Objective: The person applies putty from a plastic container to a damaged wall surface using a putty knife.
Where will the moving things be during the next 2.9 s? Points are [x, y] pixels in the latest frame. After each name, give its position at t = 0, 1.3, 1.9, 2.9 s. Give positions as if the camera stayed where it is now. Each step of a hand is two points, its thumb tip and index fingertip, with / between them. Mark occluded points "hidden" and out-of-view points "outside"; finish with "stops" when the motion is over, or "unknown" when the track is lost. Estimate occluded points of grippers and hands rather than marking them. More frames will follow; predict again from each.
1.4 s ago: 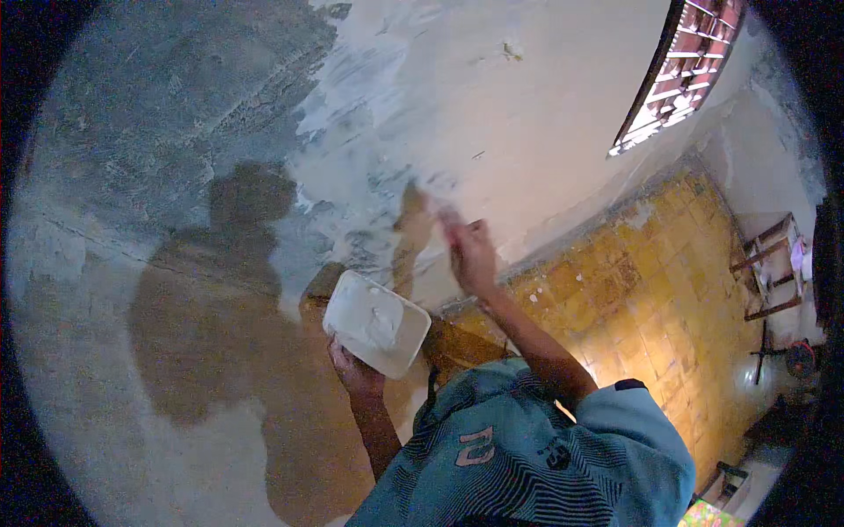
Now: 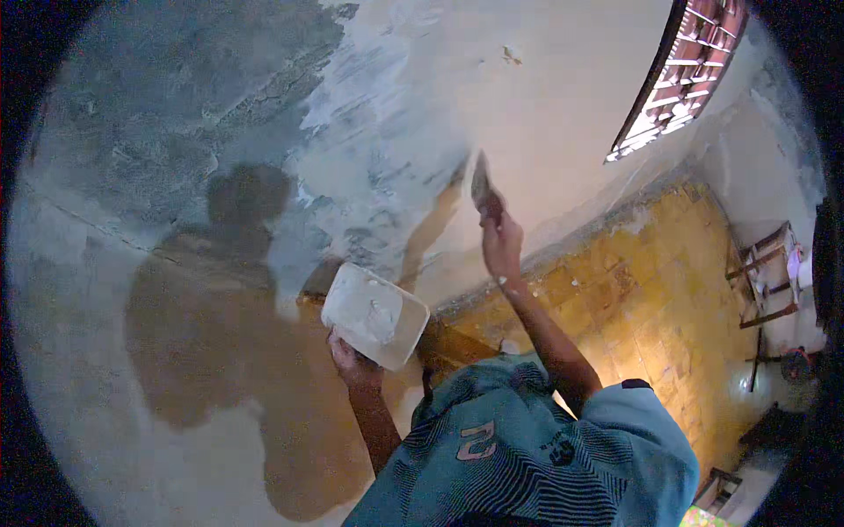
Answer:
white plastic putty container: [374, 316] [417, 294] [417, 290] [423, 293]
red putty knife: [484, 188] [460, 283] [469, 225] [464, 228]
left hand: [330, 336]/[340, 314] [369, 296]/[395, 277] [366, 294]/[389, 274] [375, 291]/[395, 275]
right hand: [481, 215]/[485, 202] [483, 296]/[457, 281] [476, 244]/[466, 241] [468, 210]/[465, 199]

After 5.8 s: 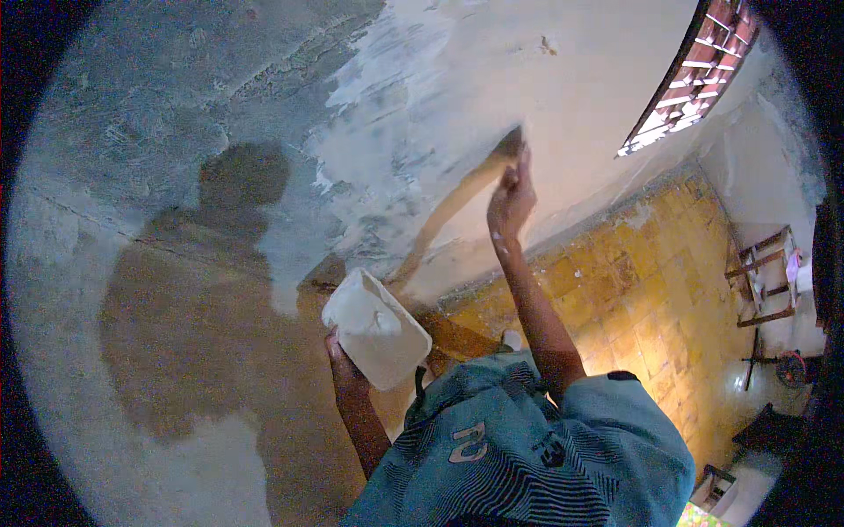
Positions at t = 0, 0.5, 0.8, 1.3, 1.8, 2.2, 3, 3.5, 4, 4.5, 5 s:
white plastic putty container: hidden hidden hidden [377, 323] [381, 315] [380, 317] [368, 326] [357, 339] stops
red putty knife: [520, 152] [510, 166] [413, 214] [447, 192] [587, 96] [527, 62] [521, 169] [432, 229] [404, 220] [499, 181] [513, 163]
right hand: [495, 178]/[511, 155] [491, 184]/[504, 156] [421, 238]/[411, 206] [444, 212]/[438, 184] [584, 111]/[586, 94] [516, 91]/[524, 44] [516, 180]/[522, 164] [434, 244]/[435, 206] [412, 240]/[416, 206] [488, 203]/[496, 174] [497, 194]/[513, 160]

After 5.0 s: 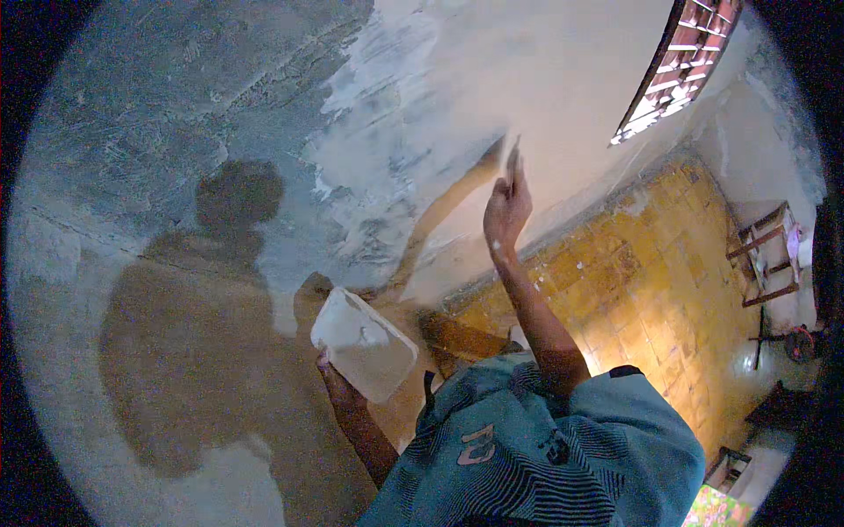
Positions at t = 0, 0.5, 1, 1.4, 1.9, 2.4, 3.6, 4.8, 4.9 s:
white plastic putty container: [364, 345] [364, 348] [368, 349] [366, 355] [364, 364] [372, 349] [442, 336] [538, 320] [546, 307]
red putty knife: [513, 158] [411, 204] [513, 143] [410, 216] [455, 183] [545, 143] [381, 129] [550, 270] [556, 254]
left hand: [328, 343]/[347, 329] [326, 351]/[345, 340] [329, 352]/[349, 342] [325, 360]/[344, 349] [325, 368]/[342, 356] [333, 350]/[351, 336] [409, 345]/[412, 336] [510, 325]/[498, 301] [517, 314]/[507, 290]
right hand: [499, 189]/[513, 155] [407, 239]/[415, 199] [503, 162]/[517, 132] [418, 241]/[411, 207] [441, 211]/[455, 179] [531, 165]/[544, 140] [391, 171]/[384, 104] [567, 279]/[564, 249] [572, 260]/[567, 233]

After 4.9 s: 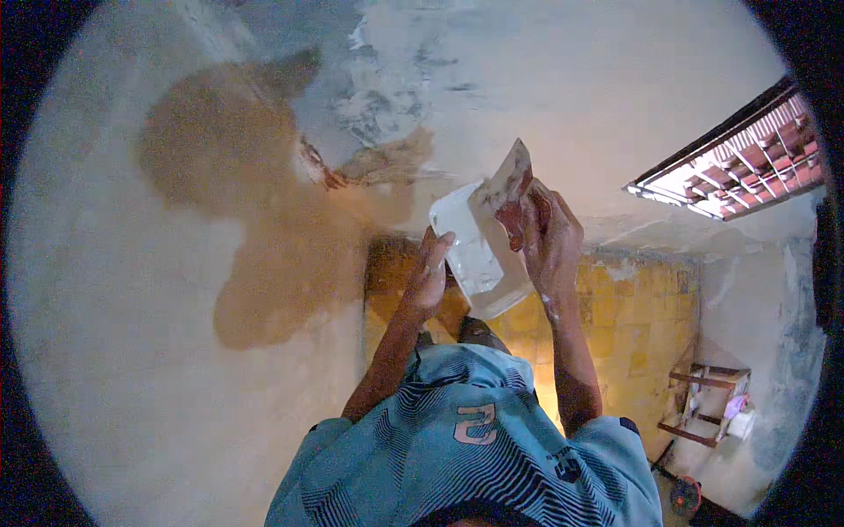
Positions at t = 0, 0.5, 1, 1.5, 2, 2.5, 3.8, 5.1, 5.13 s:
white plastic putty container: [477, 250] [570, 229] [583, 212] [577, 194] [533, 205] [528, 197] [491, 201] [494, 205] [498, 205]
red putty knife: [509, 195] [607, 166] [644, 173] [717, 112] hidden hidden hidden hidden hidden
left hand: [447, 236]/[452, 218] [543, 205]/[547, 200] [558, 187]/[567, 184] [549, 175]/[557, 174] [496, 187]/[505, 183] [500, 178]/[512, 173] [454, 186]/[476, 181] [458, 192]/[477, 188] [462, 191]/[481, 185]
right hand: [521, 208]/[530, 185] [622, 172]/[609, 165] [666, 169]/[654, 162] [734, 127]/[723, 104] unknown

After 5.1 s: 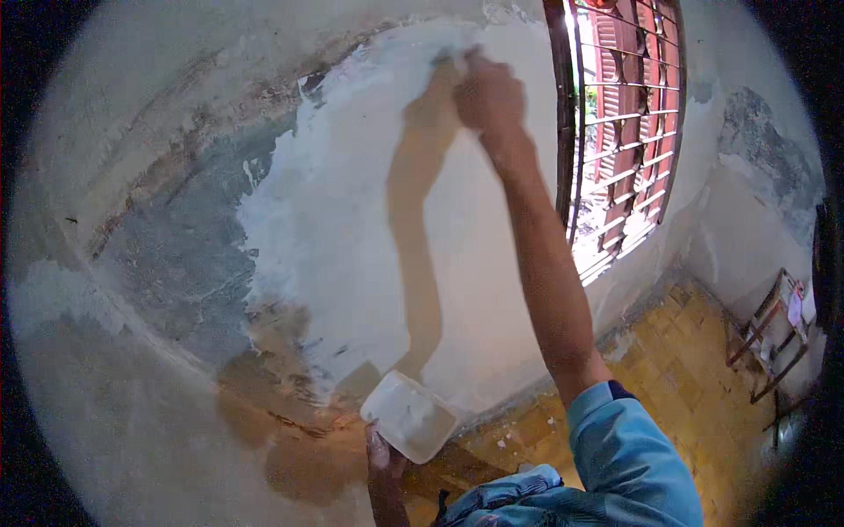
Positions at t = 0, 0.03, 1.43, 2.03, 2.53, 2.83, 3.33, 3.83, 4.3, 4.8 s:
white plastic putty container: [409, 416] [411, 416] [390, 421] [393, 408] [400, 400] [400, 396] [401, 396] [403, 398] [413, 393] [414, 395]
red putty knife: [468, 62] [489, 58] [468, 48] [431, 57] [497, 48] [316, 88] [421, 75] [429, 68] [475, 34] [497, 207]
left hand: [372, 423]/[392, 409] [373, 421]/[394, 406] [353, 425]/[373, 409] [353, 412]/[372, 396] [362, 406]/[385, 397] [361, 407]/[383, 392] [364, 402]/[381, 386] [366, 403]/[384, 390] [377, 401]/[393, 387] unknown
right hand: [442, 98]/[447, 86] [469, 86]/[475, 76] [461, 68]/[473, 52] [446, 76]/[428, 44] [484, 71]/[495, 53] [315, 124]/[321, 114] [406, 107]/[395, 68] [433, 93]/[410, 63] [478, 69]/[460, 36] [510, 231]/[490, 200]

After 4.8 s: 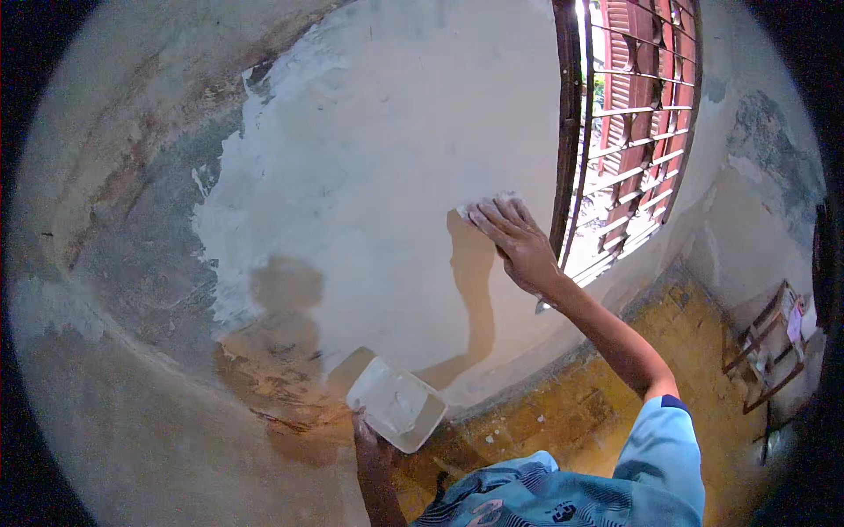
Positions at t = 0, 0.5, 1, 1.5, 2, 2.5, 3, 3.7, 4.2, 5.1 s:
white plastic putty container: [390, 406] [390, 409] [387, 406] [383, 404] [399, 408] [431, 394] [439, 398] [452, 402] [436, 398] [432, 401]
red putty knife: [485, 211] [396, 121] [372, 110] [398, 91] [473, 274] [467, 339] [483, 343] [459, 349] [466, 367] [449, 386]
right hand: [499, 238]/[476, 204] [398, 166]/[376, 123] [383, 151]/[350, 109] [410, 130]/[382, 89] [482, 296]/[473, 268] [489, 320]/[481, 327] [495, 340]/[495, 341] [465, 356]/[468, 350] [473, 366]/[472, 367] [459, 388]/[457, 386]

